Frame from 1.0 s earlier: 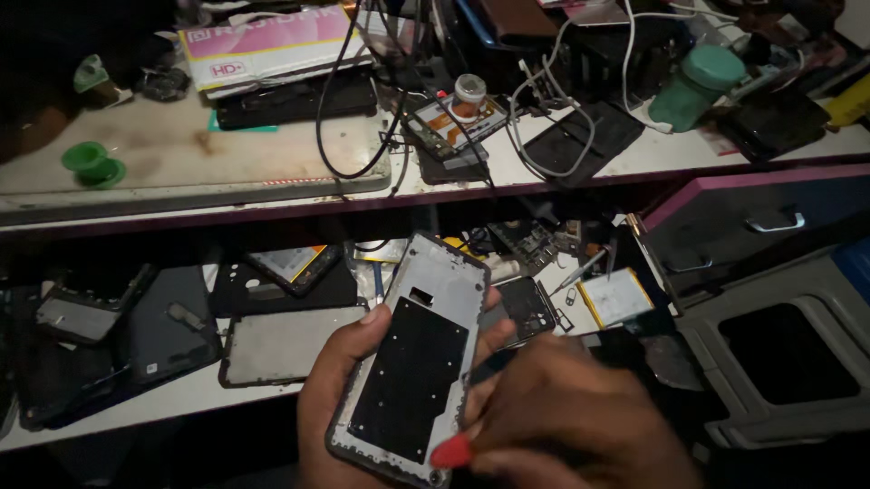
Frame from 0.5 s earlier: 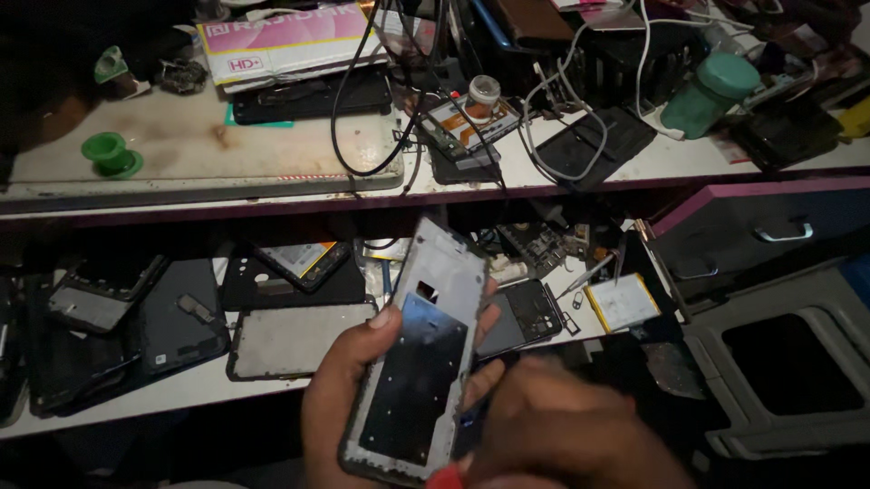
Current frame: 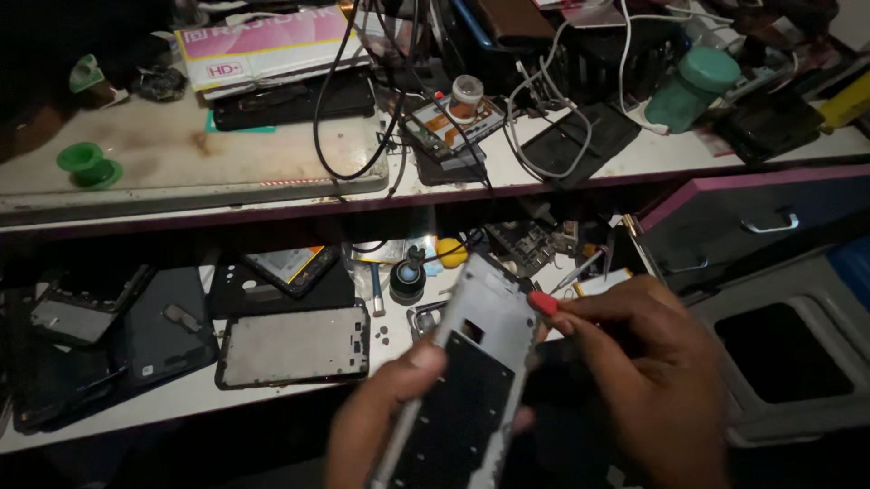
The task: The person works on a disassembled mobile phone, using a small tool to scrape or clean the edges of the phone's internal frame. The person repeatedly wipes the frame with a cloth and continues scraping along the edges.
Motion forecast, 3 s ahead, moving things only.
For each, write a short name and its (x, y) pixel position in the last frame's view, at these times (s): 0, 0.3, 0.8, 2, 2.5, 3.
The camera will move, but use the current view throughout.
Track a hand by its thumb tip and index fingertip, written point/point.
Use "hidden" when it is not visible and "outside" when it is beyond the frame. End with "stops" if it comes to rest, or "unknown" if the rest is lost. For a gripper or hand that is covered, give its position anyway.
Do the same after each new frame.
silver phone frame with black panel: (462, 386) (464, 383) (492, 398) (380, 340) (435, 372) (458, 378)
small red cleaning tool: (545, 303) (532, 324) (538, 323) (566, 347) (689, 249) (623, 252)
left hand: (429, 339)/(493, 323) (443, 341)/(511, 355) (454, 364)/(477, 368) (328, 298)/(430, 311) (395, 321)/(467, 324) (408, 326)/(467, 334)
right hand: (569, 327)/(567, 314) (549, 338)/(547, 338) (556, 353)/(560, 344) (593, 352)/(582, 330) (761, 303)/(761, 296) (630, 307)/(635, 282)

